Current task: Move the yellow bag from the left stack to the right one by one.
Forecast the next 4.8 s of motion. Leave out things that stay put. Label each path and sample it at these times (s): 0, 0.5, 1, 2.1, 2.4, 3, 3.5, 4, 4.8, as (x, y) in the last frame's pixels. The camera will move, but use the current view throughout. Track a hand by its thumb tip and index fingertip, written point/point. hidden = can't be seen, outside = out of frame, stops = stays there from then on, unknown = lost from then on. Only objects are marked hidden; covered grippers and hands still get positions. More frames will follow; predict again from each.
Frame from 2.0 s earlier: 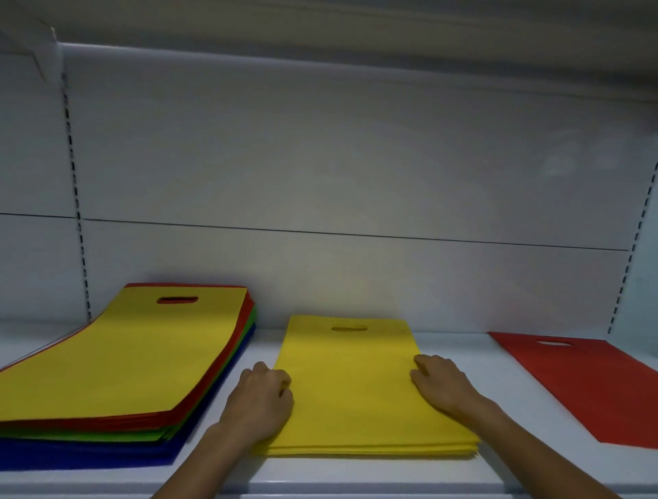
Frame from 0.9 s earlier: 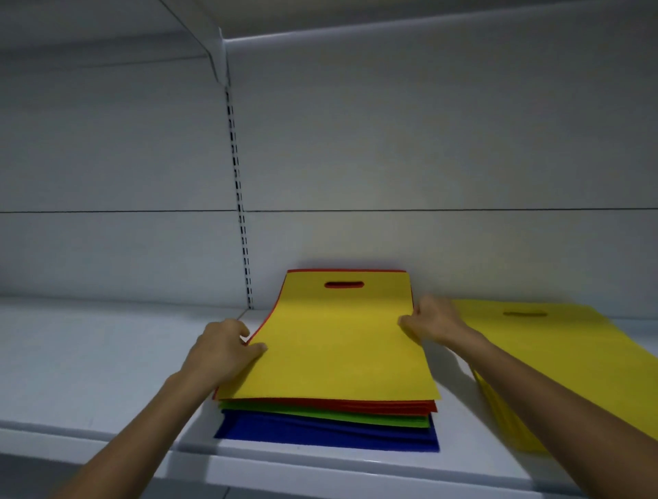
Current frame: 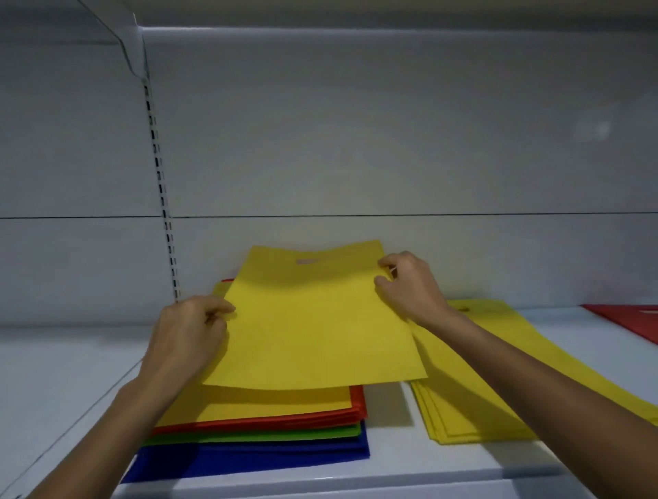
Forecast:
yellow bag: (314, 319) (463, 299) (488, 362) (499, 360) (499, 360) (499, 360) (499, 360) (499, 360) hidden
yellow bag: (257, 401) (257, 401) (257, 401) (257, 401) (269, 347) (261, 351) (315, 349) (494, 325) (496, 359)
left hand: (218, 312)/(233, 301) (391, 298)/(379, 271) (437, 371)/(432, 382) (214, 337)/(213, 322) (203, 355)/(171, 338) (172, 360)/(180, 342) (240, 339)/(235, 312) (438, 321)/(404, 294) (461, 345)/(429, 324)
right hand: (379, 272)/(379, 256) (524, 265)/(521, 238) (553, 344)/(549, 337) (396, 294)/(389, 286) (335, 323)/(352, 342) (338, 332)/(350, 324) (384, 306)/(386, 299) (538, 292)/(535, 274) (550, 324)/(548, 310)

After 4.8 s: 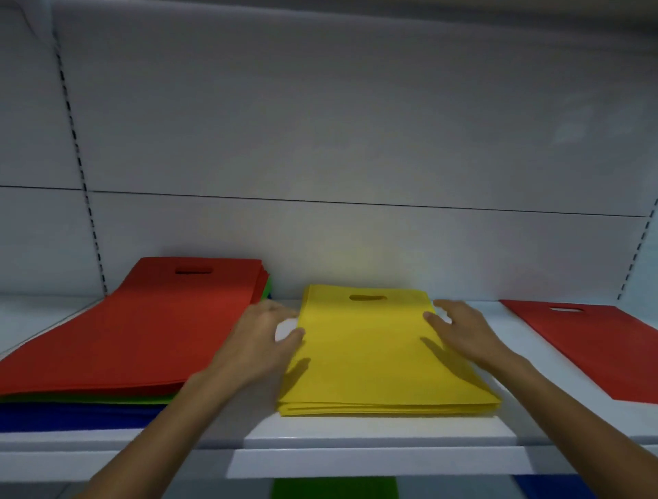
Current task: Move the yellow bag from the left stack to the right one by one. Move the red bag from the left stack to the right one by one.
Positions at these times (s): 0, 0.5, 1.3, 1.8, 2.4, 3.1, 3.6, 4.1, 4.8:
red bag: (154, 324) (154, 324) (156, 318) (319, 309) outside (620, 346) (573, 366) (554, 337) (554, 337)
left hand: (307, 325)/(300, 306) (56, 310)/(66, 298) (43, 326)/(42, 327) (204, 276)/(229, 260) outside (597, 314)/(591, 303) (573, 352)/(573, 358) (572, 335)/(550, 306) (300, 446)/(278, 386)
right hand: (423, 312)/(432, 300) (255, 282)/(268, 274) (225, 307)/(228, 306) (397, 291)/(403, 269) unknown

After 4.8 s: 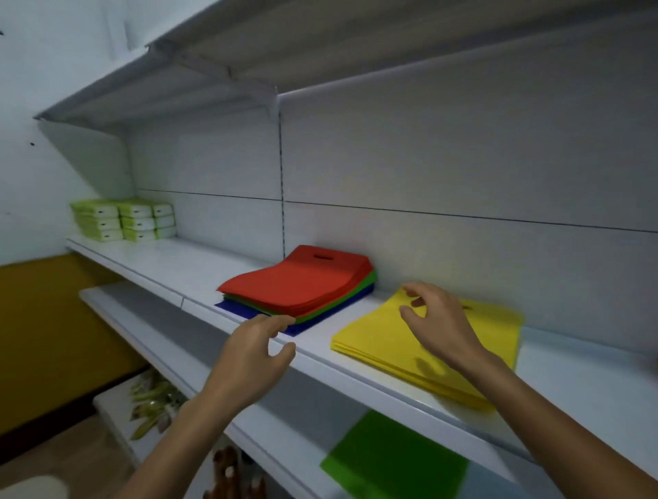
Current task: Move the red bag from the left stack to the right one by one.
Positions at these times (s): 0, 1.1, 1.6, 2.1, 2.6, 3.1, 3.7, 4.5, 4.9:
red bag: (300, 280) (300, 280) (300, 280) (300, 280) (313, 300) (311, 296) (350, 303) outside outside
left hand: (295, 332)/(297, 302) (232, 298)/(239, 279) (243, 279)/(246, 264) (245, 261)/(251, 253) (258, 268)/(258, 264) (251, 268)/(252, 261) (280, 254)/(293, 249) outside outside
right hand: (402, 302)/(402, 280) (307, 273)/(308, 259) (306, 259)/(307, 246) (319, 255)/(324, 246) (337, 284)/(338, 291) (333, 276)/(326, 274) (370, 268)/(375, 258) unknown

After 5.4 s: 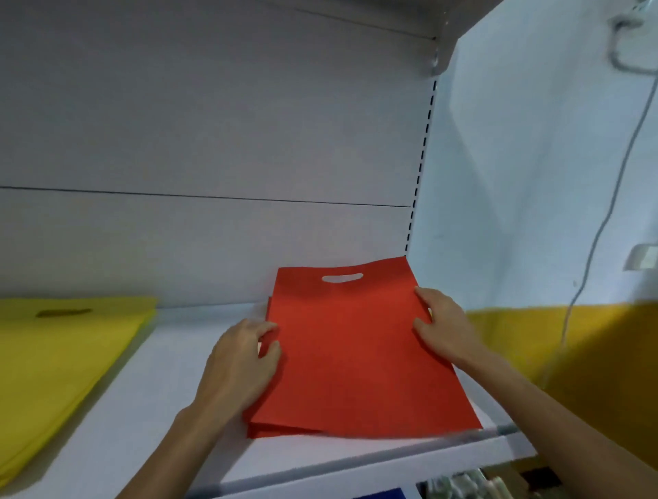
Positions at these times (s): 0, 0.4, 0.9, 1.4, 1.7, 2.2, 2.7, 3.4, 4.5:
red bag: (352, 350) (334, 363) (332, 332) stops
left hand: (276, 335)/(277, 318) (274, 361)/(271, 352) (168, 349)/(166, 326) unknown
right hand: (416, 319)/(415, 291) (396, 335)/(395, 336) (330, 306)/(327, 286) outside outside outside outside outside outside

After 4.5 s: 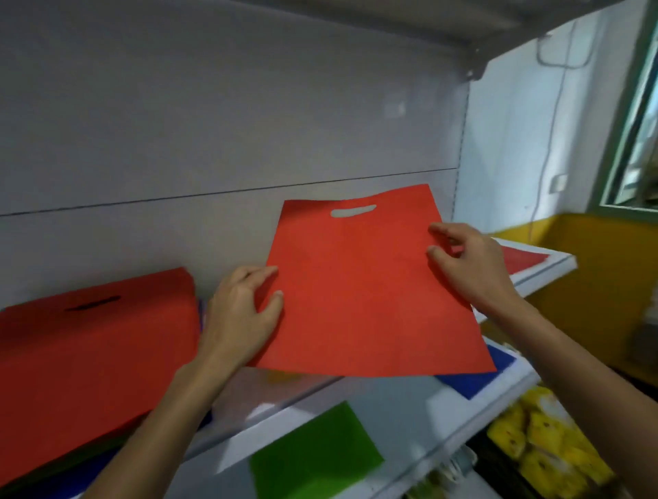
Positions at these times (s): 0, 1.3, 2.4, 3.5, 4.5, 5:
red bag: (362, 288) (470, 256) (424, 261) stops
red bag: (87, 365) (87, 365) (87, 365) (87, 365) (112, 367) (118, 359)
left hand: (279, 292)/(275, 268) (486, 241)/(464, 233) (429, 267)/(413, 253) (42, 423)/(16, 394) outside outside
right hand: (430, 244)/(428, 219) (537, 215)/(532, 199) (451, 232)/(437, 219) (183, 305)/(159, 282) (186, 313)/(191, 301) (193, 297)/(193, 287)

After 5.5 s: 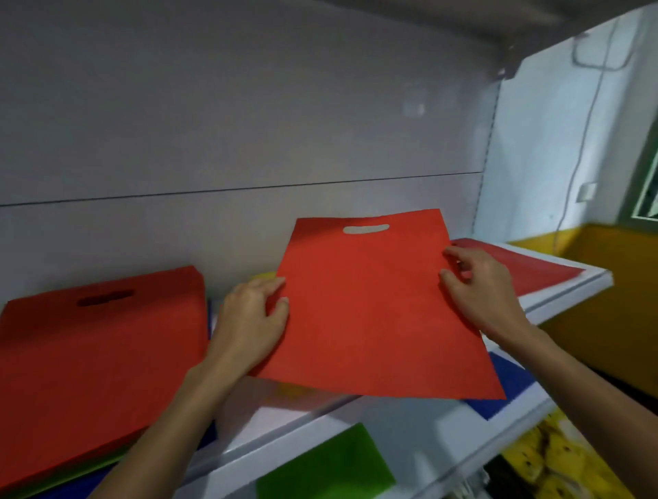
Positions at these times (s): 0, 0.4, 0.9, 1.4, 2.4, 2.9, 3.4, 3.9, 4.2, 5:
red bag: (370, 307) (592, 315) (581, 283) (508, 266) (494, 267) stops
red bag: (98, 365) (98, 365) (98, 365) (98, 365) (98, 365) (98, 365) (98, 365) (123, 367) (129, 361) (256, 312)
left hand: (286, 298)/(284, 278) (514, 300)/(499, 279) (523, 269)/(513, 254) (491, 262)/(473, 258) (444, 279)/(426, 266) (243, 483)/(194, 448) (4, 469)/outside outside outside (126, 304)/(147, 285)
right hand: (442, 269)/(443, 245) outside (647, 258)/(651, 232) (542, 243)/(533, 227) (479, 237)/(466, 228) (312, 310)/(287, 288) (145, 302)/(123, 276) (180, 304)/(200, 300) (188, 320)/(215, 322) (323, 258)/(323, 246)

